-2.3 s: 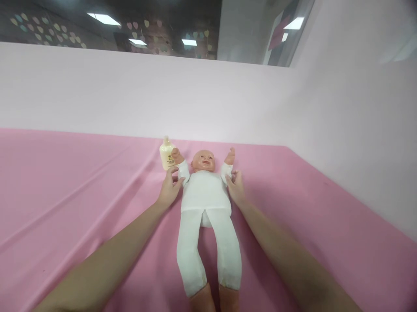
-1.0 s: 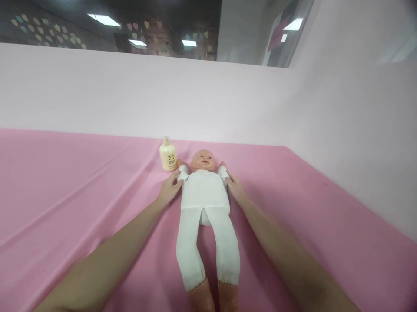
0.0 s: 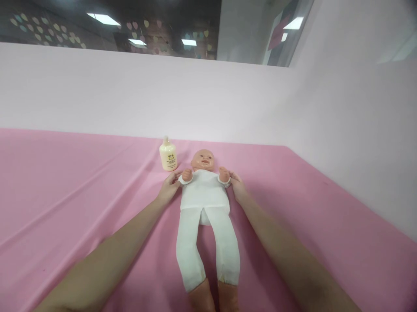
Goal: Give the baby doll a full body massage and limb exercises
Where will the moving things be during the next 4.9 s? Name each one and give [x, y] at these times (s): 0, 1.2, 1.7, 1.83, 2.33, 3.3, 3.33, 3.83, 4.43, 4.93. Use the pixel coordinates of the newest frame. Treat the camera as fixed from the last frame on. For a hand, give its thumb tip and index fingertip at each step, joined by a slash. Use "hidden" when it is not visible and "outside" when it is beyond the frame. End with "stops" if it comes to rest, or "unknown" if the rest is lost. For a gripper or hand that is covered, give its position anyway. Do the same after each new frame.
right hand: [226, 178]/[225, 172] [227, 177]/[226, 172] [228, 180]/[230, 175] [226, 180]/[230, 180] unknown

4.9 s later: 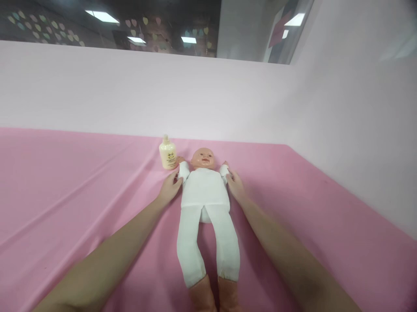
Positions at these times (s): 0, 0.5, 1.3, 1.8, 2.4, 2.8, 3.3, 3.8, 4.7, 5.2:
left hand: [183, 178]/[182, 169] [182, 179]/[183, 180] [183, 181]/[182, 174] [185, 179]/[182, 170] [183, 178]/[184, 168] [184, 178]/[184, 167] [185, 179]/[182, 165] [182, 183]/[180, 177] [185, 180]/[180, 166] [183, 179]/[182, 170]

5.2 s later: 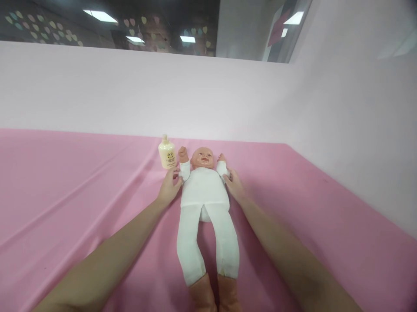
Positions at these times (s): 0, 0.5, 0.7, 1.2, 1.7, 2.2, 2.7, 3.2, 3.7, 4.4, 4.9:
left hand: [183, 178]/[181, 170] [182, 179]/[182, 169] [183, 179]/[182, 169] [184, 180]/[182, 170] [184, 180]/[179, 169] [179, 184]/[175, 183] [183, 178]/[181, 168] [183, 179]/[185, 167] [185, 180]/[183, 168] [185, 181]/[184, 167] [184, 182]/[182, 179]
right hand: [225, 175]/[225, 167] [224, 176]/[226, 166] [224, 176]/[225, 167] [225, 175]/[225, 169] [227, 177]/[229, 169] [224, 180]/[228, 180] [226, 174]/[227, 167] [226, 175]/[225, 168] [226, 176]/[223, 169] [227, 177]/[228, 168] [227, 179]/[231, 178]

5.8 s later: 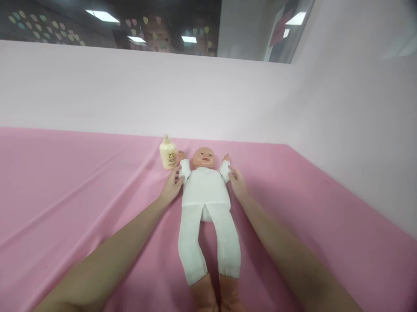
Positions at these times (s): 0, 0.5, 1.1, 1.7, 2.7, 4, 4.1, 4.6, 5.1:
left hand: [185, 176]/[183, 166] [185, 177]/[184, 169] [185, 182]/[183, 175] [186, 180]/[184, 171] [183, 178]/[184, 172] [185, 179]/[180, 168] [184, 179]/[180, 167] [181, 182]/[181, 176] unknown
right hand: [229, 173]/[228, 167] [227, 175]/[226, 168] [227, 179]/[232, 178] [228, 175]/[226, 171] [225, 175]/[226, 166] [226, 175]/[227, 168] [227, 175]/[229, 168] [227, 179]/[232, 179] [226, 176]/[225, 170]

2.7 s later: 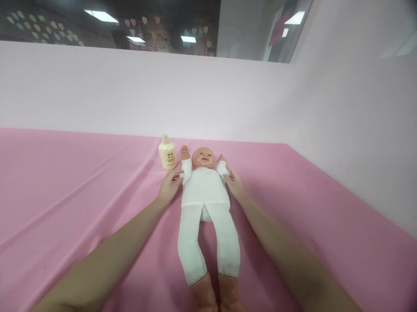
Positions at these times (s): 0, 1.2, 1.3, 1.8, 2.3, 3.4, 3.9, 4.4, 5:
right hand: [224, 175]/[225, 166] [226, 174]/[227, 168] [226, 175]/[228, 168] [227, 178]/[231, 179] [226, 176]/[225, 170] [225, 177]/[225, 168] [224, 177]/[226, 165] [224, 178]/[225, 174] [226, 176]/[227, 167]

